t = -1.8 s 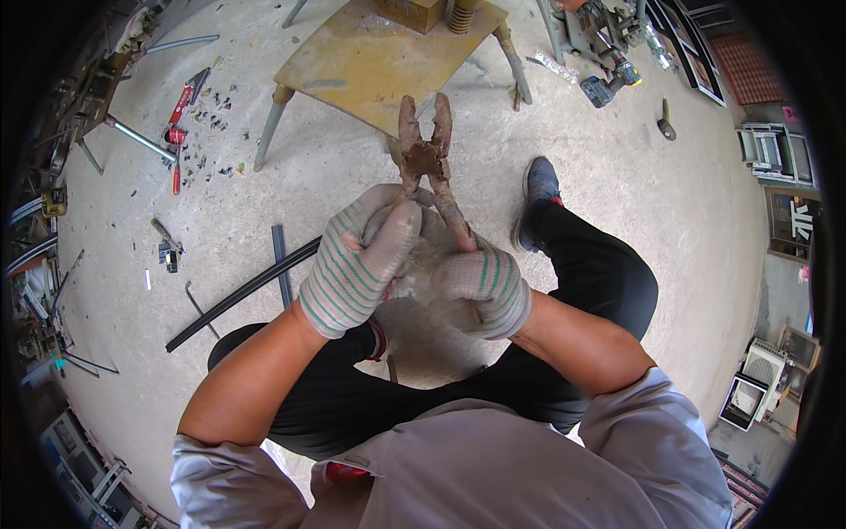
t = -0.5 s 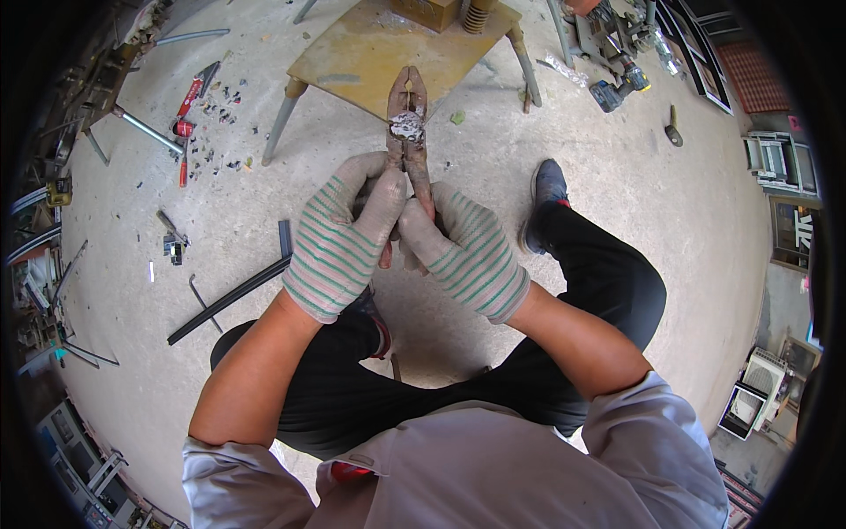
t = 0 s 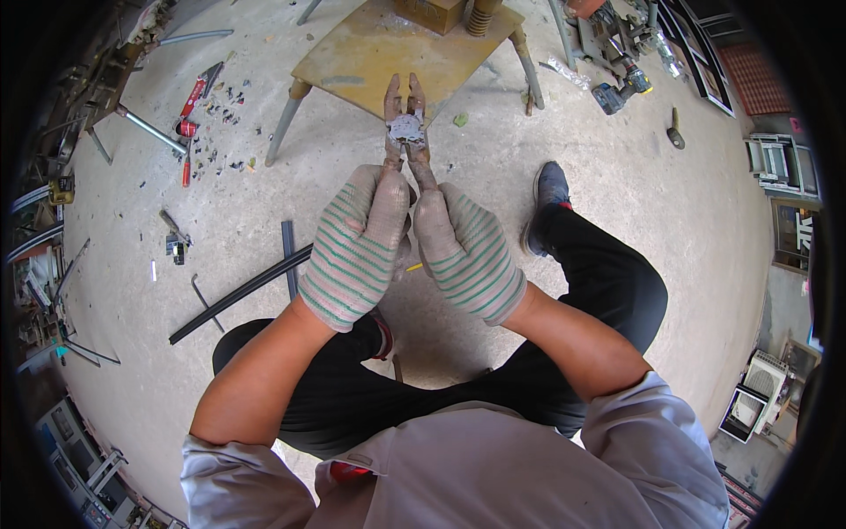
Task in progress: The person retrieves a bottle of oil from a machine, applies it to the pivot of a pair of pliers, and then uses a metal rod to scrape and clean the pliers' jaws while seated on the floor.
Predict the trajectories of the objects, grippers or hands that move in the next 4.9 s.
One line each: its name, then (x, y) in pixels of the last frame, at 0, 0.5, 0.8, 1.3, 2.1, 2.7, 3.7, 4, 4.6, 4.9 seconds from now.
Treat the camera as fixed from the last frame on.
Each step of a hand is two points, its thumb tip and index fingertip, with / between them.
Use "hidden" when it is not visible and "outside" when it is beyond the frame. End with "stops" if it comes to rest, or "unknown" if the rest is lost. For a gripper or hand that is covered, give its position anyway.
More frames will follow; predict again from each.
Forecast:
rusty pliers: (406, 143) (407, 147) (402, 149) (401, 154) (421, 154) (422, 151) (417, 161) (419, 165) (420, 177) (415, 177)
left hand: (400, 181)/(408, 204) (394, 183)/(401, 218) (394, 183)/(403, 227) (397, 177)/(411, 223) (412, 171)/(430, 211) (406, 170)/(417, 215) (396, 184)/(406, 243) (408, 190)/(416, 247) (409, 202)/(414, 256) (402, 208)/(405, 260)
right hand: (416, 226)/(415, 208) (428, 206)/(428, 239) (435, 196)/(423, 236) (425, 202)/(411, 226) (441, 188)/(421, 230) (442, 200)/(435, 223) (443, 201)/(431, 244) (432, 222)/(433, 239) (440, 223)/(432, 247) (438, 228)/(430, 246)

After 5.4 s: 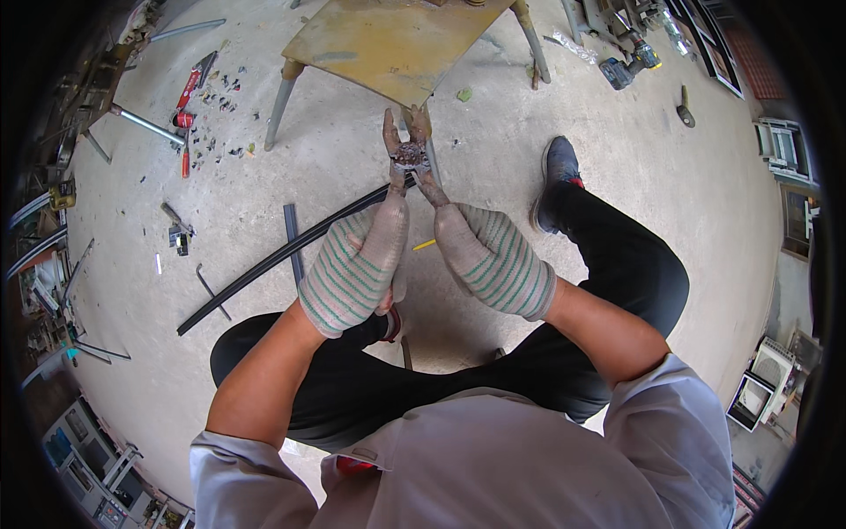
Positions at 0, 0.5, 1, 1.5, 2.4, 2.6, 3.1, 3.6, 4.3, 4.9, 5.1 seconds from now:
rusty pliers: (410, 165) (381, 119) (308, 96) (299, 111) (375, 148) (385, 140) (442, 76) (436, 68) (460, 54) (405, 81) (400, 96)
left hand: (398, 204)/(405, 246) (359, 156)/(362, 190) (281, 128)/(276, 127) (280, 136)/(268, 135) (368, 191)/(375, 237) (369, 166)/(386, 178) (383, 154)/(376, 177) (395, 171)/(383, 170) (403, 164)/(401, 154) (351, 161)/(362, 203) (354, 156)/(365, 221)
right hand: (435, 227)/(433, 237) (396, 176)/(390, 220) (298, 114)/(290, 165) (262, 146)/(274, 185) (389, 195)/(395, 243) (391, 176)/(371, 200) (445, 109)/(403, 115) (426, 137)/(381, 103) (419, 144)/(390, 104) (410, 147)/(408, 179) (419, 146)/(414, 189)

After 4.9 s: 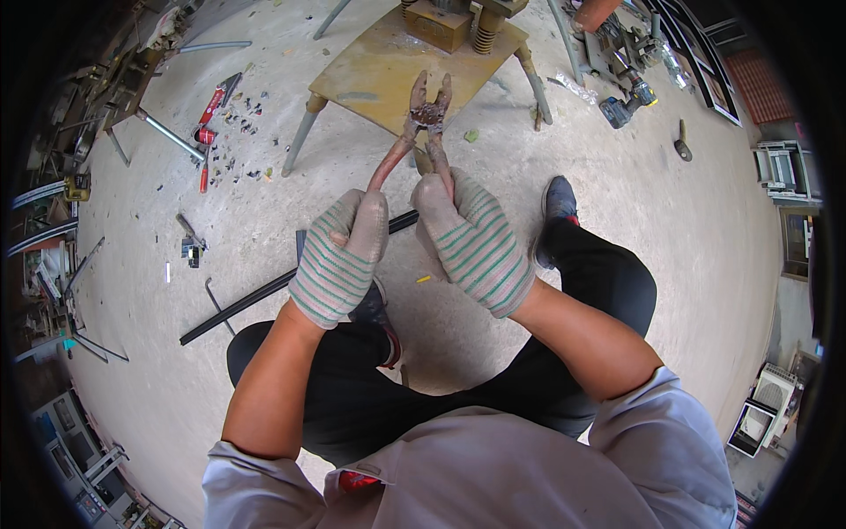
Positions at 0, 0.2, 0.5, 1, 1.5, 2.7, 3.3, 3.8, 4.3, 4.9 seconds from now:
rusty pliers: (424, 127) (420, 140) (423, 149) (424, 155) (423, 168) (432, 167) (424, 164) stops
left hand: (375, 193)/(381, 230) (378, 189)/(382, 246) (388, 197)/(383, 264) (404, 218)/(407, 265) (409, 221)/(411, 274) (401, 221)/(396, 261) (408, 221)/(410, 263) (410, 212)/(414, 263) (416, 222)/(416, 269) (412, 216)/(424, 252)
right hand: (426, 185)/(422, 212) (433, 185)/(427, 221) (441, 195)/(428, 230) (424, 214)/(428, 223) (431, 231)/(433, 225) (449, 228)/(447, 226) (436, 211)/(426, 230) (433, 234)/(434, 208) (434, 242)/(435, 206) (426, 236)/(432, 197)

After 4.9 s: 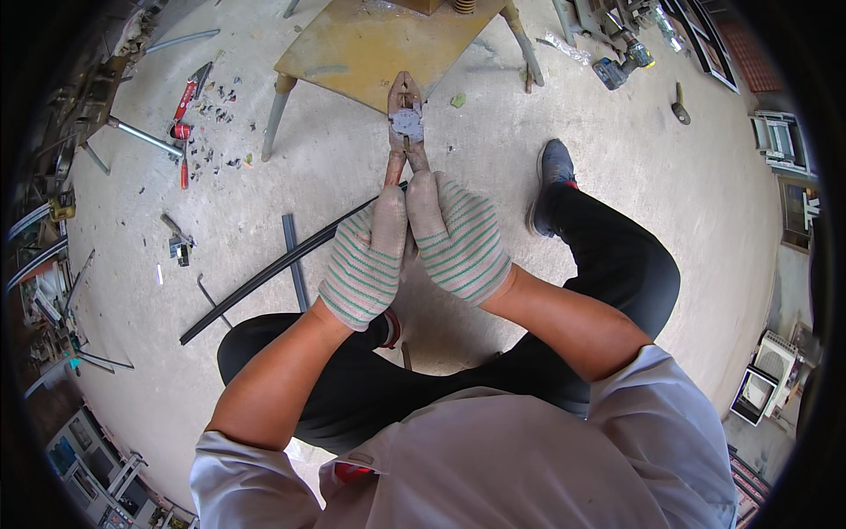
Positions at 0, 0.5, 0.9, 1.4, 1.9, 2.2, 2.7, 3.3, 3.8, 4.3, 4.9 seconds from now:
rusty pliers: (406, 136) (399, 137) (398, 139) (405, 144) (398, 158) (415, 152) (407, 158) (415, 151) stops
left hand: (395, 197)/(412, 234) (388, 202)/(391, 252) (370, 203)/(375, 250) (387, 217)/(393, 251) (401, 228)/(396, 262) (387, 219)/(377, 255) (415, 232)/(404, 267) (395, 228)/(380, 254) (404, 232)/(388, 262) (410, 233)/(394, 264) (402, 236)/(387, 259)
right hand: (413, 218)/(417, 174) (422, 198)/(420, 193) (423, 196)/(428, 211) (417, 226)/(418, 209) (415, 225)/(418, 223) (431, 214)/(433, 220) (427, 209)/(421, 235) (441, 210)/(439, 226) (446, 217)/(442, 234) (438, 217)/(437, 234) (438, 219)/(437, 236)

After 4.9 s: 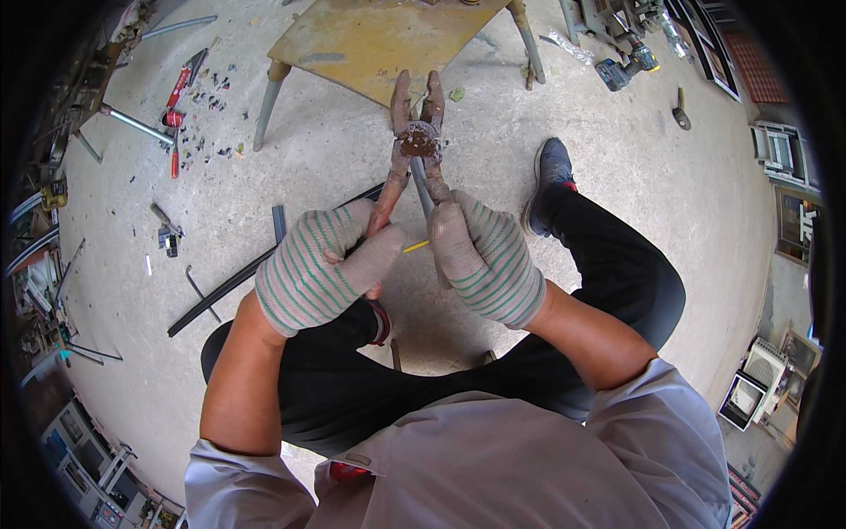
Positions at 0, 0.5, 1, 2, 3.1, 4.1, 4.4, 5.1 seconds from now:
rusty pliers: (416, 151) (417, 150) (417, 137) (400, 128) (403, 129) (413, 135) (407, 124) (401, 124)
left hand: (396, 235)/(378, 259) (411, 233)/(394, 255) (407, 225)/(392, 247) (397, 207)/(383, 237) (402, 211)/(390, 238) (410, 209)/(397, 235) (402, 204)/(392, 231) (402, 205)/(392, 233)
right hand: (435, 219)/(432, 236) (439, 207)/(429, 233) (443, 194)/(438, 221) (446, 190)/(456, 201) (447, 195)/(454, 197) (432, 204)/(436, 211) (447, 188)/(453, 197) (446, 182)/(453, 194)

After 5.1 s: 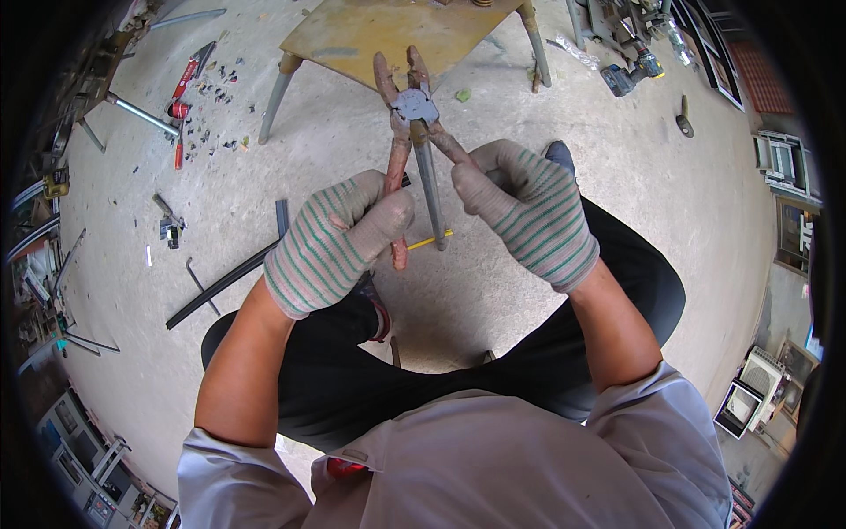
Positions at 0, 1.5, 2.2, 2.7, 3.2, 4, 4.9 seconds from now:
left hand: (414, 198)/(402, 225) (419, 203)/(406, 227) (422, 207)/(408, 232) (428, 209)/(410, 237) (420, 204)/(403, 230) (419, 192)/(409, 221) (410, 191)/(410, 225)
right hand: (458, 177)/(463, 190) (445, 192)/(452, 198) (440, 199)/(447, 204) (441, 199)/(450, 204) (452, 181)/(467, 188) (444, 188)/(460, 195) (464, 169)/(471, 187)

